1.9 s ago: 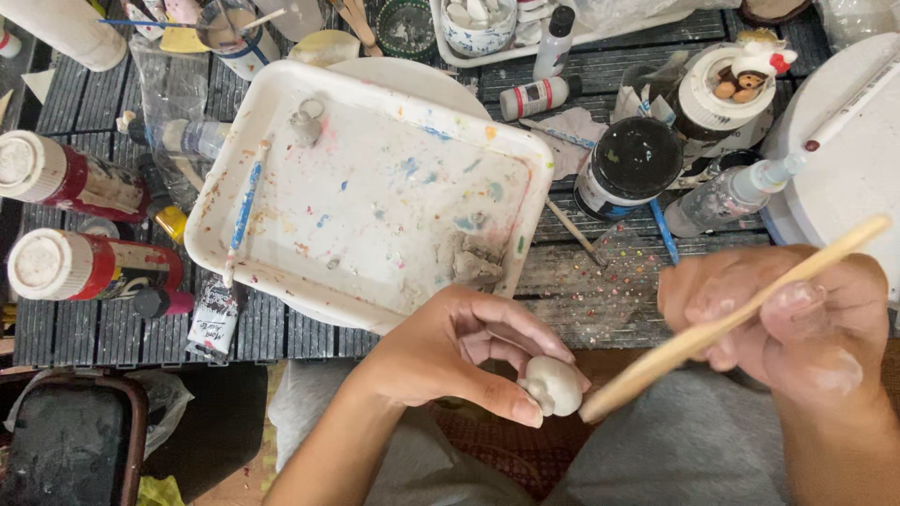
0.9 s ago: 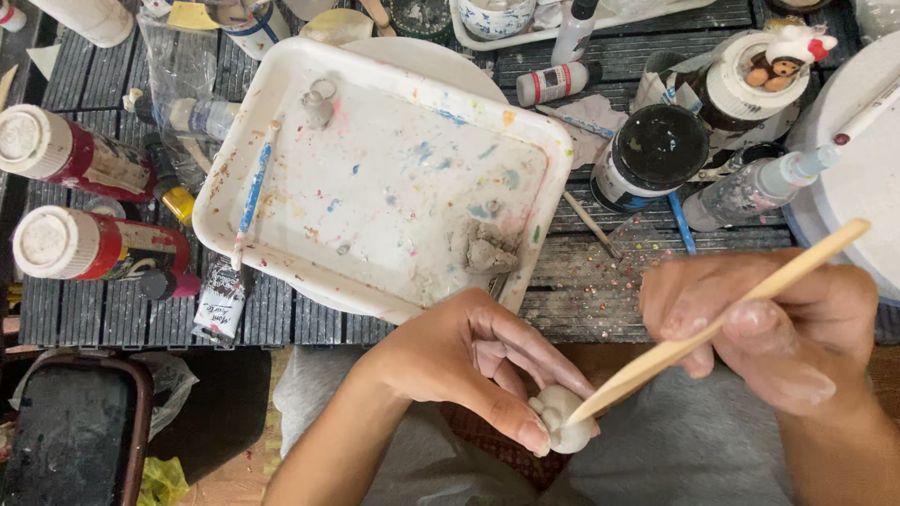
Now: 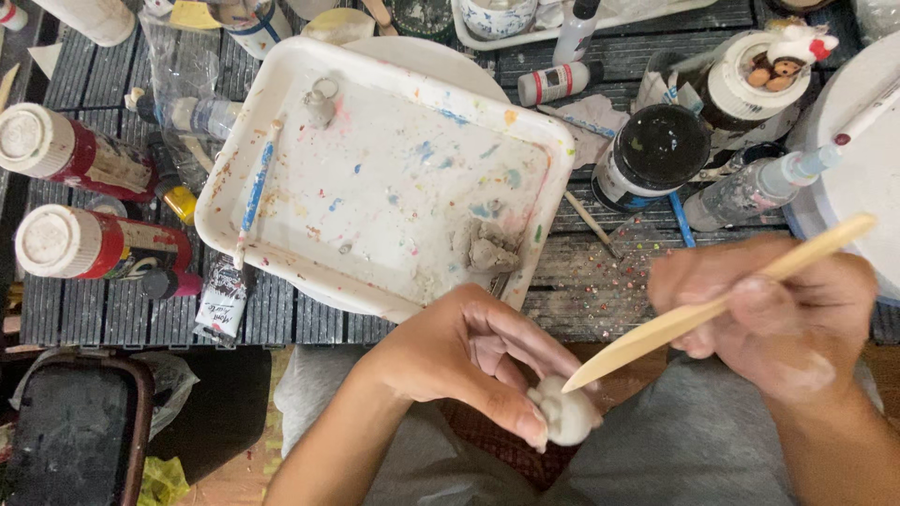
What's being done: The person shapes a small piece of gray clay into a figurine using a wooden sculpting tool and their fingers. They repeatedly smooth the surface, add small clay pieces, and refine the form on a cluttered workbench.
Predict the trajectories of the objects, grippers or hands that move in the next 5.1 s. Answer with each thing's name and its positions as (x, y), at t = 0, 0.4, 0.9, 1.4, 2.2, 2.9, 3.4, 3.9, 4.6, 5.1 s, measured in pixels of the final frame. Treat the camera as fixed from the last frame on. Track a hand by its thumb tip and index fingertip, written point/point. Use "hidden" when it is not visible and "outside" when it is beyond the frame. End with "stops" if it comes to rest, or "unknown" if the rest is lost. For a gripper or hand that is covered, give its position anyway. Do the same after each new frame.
wooden sculpting tool: (719, 304) (737, 365) (736, 337) (703, 220) (525, 181) (528, 185) stops
round gray clay figurine: (562, 410) (565, 362) (563, 376) (480, 319) (371, 215) (380, 220) stops
small bit of gray clay: hidden hidden hidden hidden hidden hidden (526, 263) (553, 249) (557, 263) (542, 267)
left hand: (533, 426)/(573, 373) (538, 382)/(566, 328) (541, 397)/(574, 339) (472, 356)/(493, 299) (387, 223)/(365, 180) (388, 222)/(374, 182) (529, 283)/(527, 246) (547, 271)/(554, 246) (543, 284)/(551, 272) (536, 290)/(535, 269)
right hand: (752, 296)/(705, 298) (795, 364)/(740, 356) (783, 335)/(735, 322) (724, 224)/(702, 220) (533, 210)/(512, 188) (531, 216)/(531, 190) (539, 270)/(551, 246) (563, 276)/(564, 249) (562, 277)/(572, 258) (552, 277)/(562, 266)

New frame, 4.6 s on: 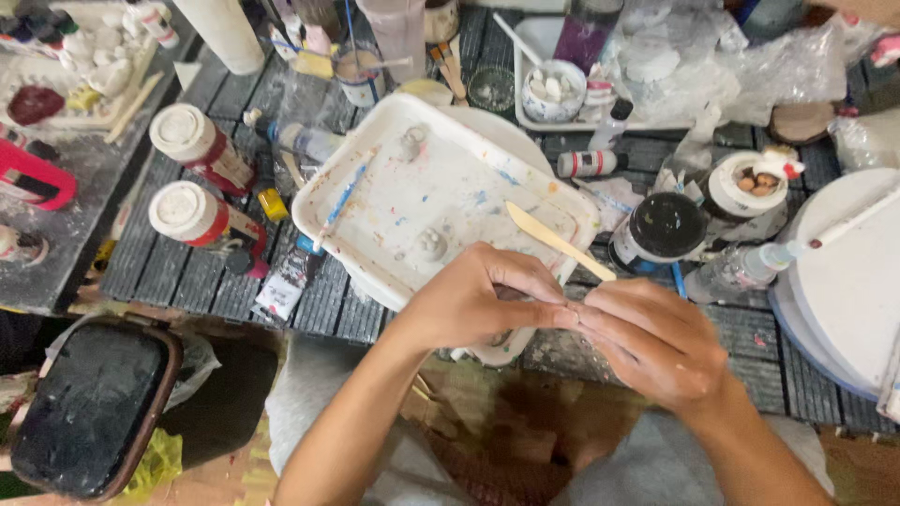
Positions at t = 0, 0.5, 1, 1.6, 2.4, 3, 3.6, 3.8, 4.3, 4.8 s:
small bit of gray clay: (574, 305) (561, 307) (558, 328) (550, 336) (577, 283) (551, 315) (553, 374) (547, 372) (566, 367) (566, 340)
left hand: (560, 321)/(568, 312) (554, 324)/(556, 307) (556, 338)/(558, 324) (534, 344)/(537, 339) (487, 286)/(505, 288) (518, 314)/(535, 311) (541, 394)/(553, 370) (547, 398)/(559, 372) (557, 383)/(563, 371) (548, 349)/(562, 332)
right hand: (576, 319)/(587, 302) (567, 318)/(578, 307) (563, 344)/(569, 322) (553, 351)/(559, 327) (586, 298)/(595, 284) (570, 319)/(574, 297) (556, 388)/(562, 371) (558, 388)/(562, 369) (565, 391)/(573, 355) (566, 352)/(568, 331)

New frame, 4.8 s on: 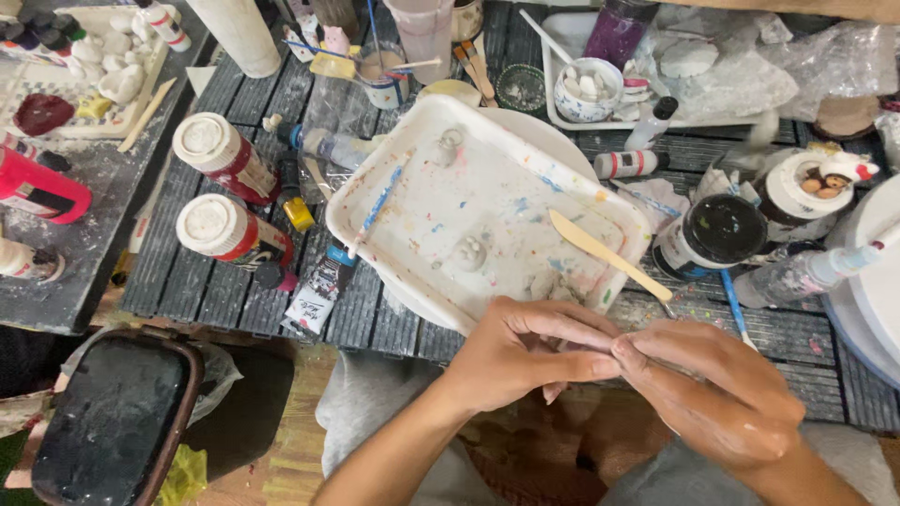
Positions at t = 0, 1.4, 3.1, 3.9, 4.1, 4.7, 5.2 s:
small bit of gray clay: (619, 351) (484, 264) (451, 249) (455, 250) (458, 244) (455, 230) (463, 255)
blue-handled paintbrush: hidden hidden hidden hidden hidden outside (613, 171)
left hand: (599, 361)/(613, 343) (473, 274)/(498, 260) (442, 257)/(448, 243) (446, 257)/(458, 237) (453, 253)/(466, 236) (450, 238)/(467, 218) (456, 268)/(465, 242)
right hand: (617, 363)/(623, 343) (512, 280)/(499, 240) (460, 23)/outside unknown

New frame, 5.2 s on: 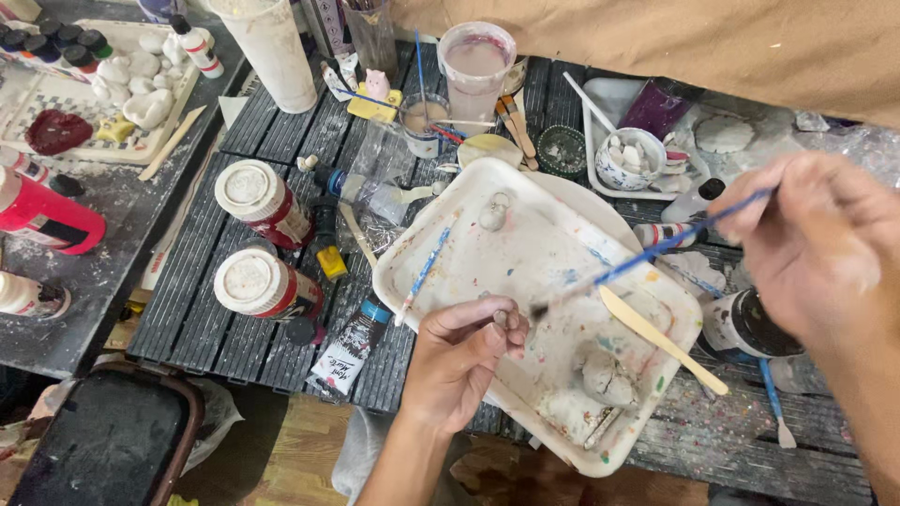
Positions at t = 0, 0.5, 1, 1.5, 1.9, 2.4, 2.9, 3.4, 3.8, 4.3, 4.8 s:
small bit of gray clay: (502, 319) (508, 326) (515, 324) (521, 310) (508, 310) (507, 308) (613, 380) (689, 428) (689, 438) (680, 454) (679, 438)
blue-handled paintbrush: (661, 249) (627, 266) (633, 265) (647, 271) (717, 121) (506, 64) hidden hidden hidden hidden hidden
left hand: (495, 333)/(504, 306) (496, 337)/(510, 310) (514, 342)/(522, 306) (520, 324)/(527, 300) (506, 317)/(514, 303) (502, 311)/(516, 311) (595, 373)/(636, 368) (674, 433)/(697, 426) (686, 458)/(699, 440) (672, 477)/(681, 462) (677, 471)/(683, 446)
right hand: (799, 175)/(769, 204) (747, 202)/(714, 225) (754, 210)/(725, 224) (775, 228)/(741, 240) (813, 101)/(784, 116) (522, 20)/(531, 5) (628, 403)/(636, 393) (696, 454)/(709, 442) (689, 455)/(694, 440) (682, 483)/(697, 468) (680, 466)/(688, 446)

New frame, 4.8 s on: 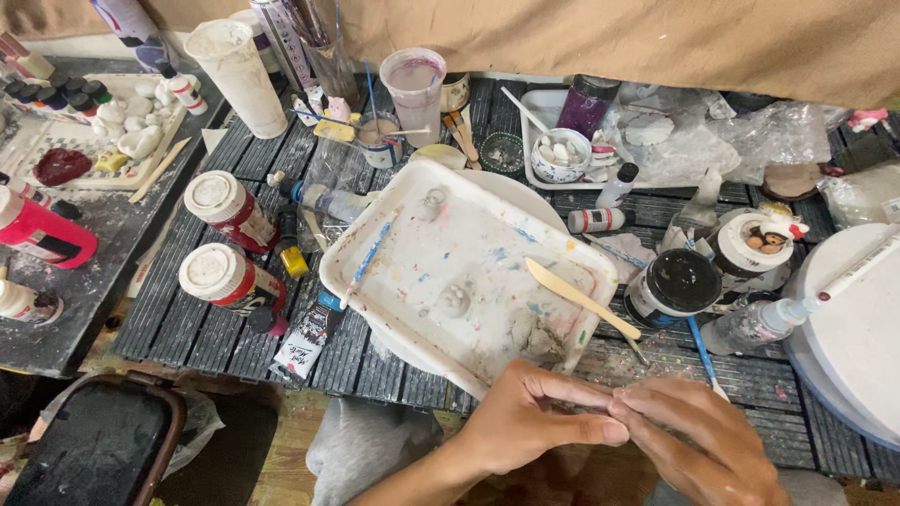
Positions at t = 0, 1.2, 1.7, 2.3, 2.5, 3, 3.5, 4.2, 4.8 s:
small bit of gray clay: (616, 402) (601, 415) (619, 407) (610, 404) (603, 395) (599, 382) (585, 391) (588, 398) (596, 402)
left hand: (611, 430)/(620, 409) (604, 451)/(605, 431) (615, 436)/(626, 415) (603, 419)/(613, 407) (598, 409)/(605, 395) (592, 398)/(609, 377) (572, 391)/(589, 393) (577, 401)/(592, 409) (582, 408)/(594, 398)
right hand: (624, 432)/(623, 407) (604, 448)/(610, 423) (614, 422)/(622, 406) (601, 419)/(615, 398) (596, 412)/(611, 393) (604, 389)/(609, 378) (582, 418)/(591, 387) (590, 423)/(603, 399) (590, 420)/(607, 396)

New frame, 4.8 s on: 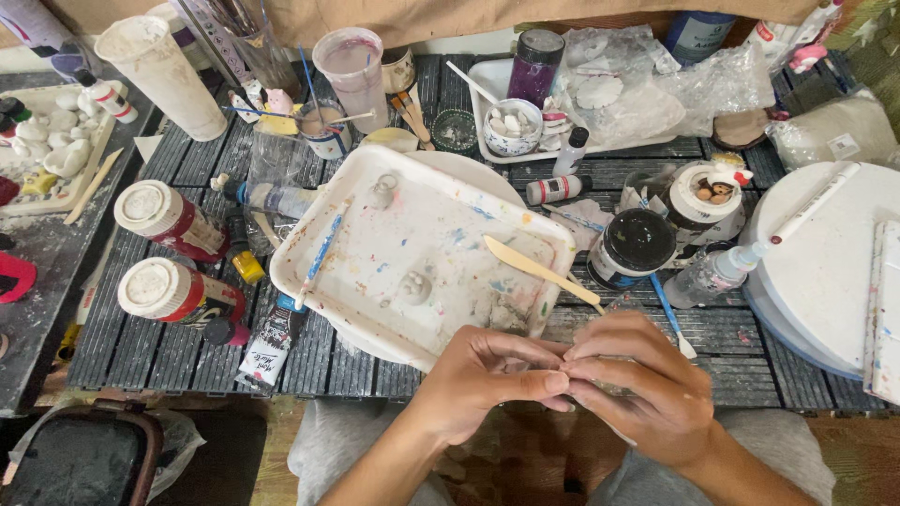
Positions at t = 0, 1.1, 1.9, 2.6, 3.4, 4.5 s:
round gray clay figurine: (415, 285) (415, 285) (413, 284) (478, 326) hidden (424, 284)
left hand: (552, 378)/(565, 366) (448, 306)/(432, 265) (428, 297)/(406, 260) (473, 336)/(489, 299) (487, 335)/(495, 305) (420, 318)/(399, 257)
right hand: (561, 388)/(574, 363) (575, 370)/(584, 344) (582, 370)/(580, 344) (580, 374)/(572, 350) (587, 372)/(583, 353) (590, 370)/(581, 346)

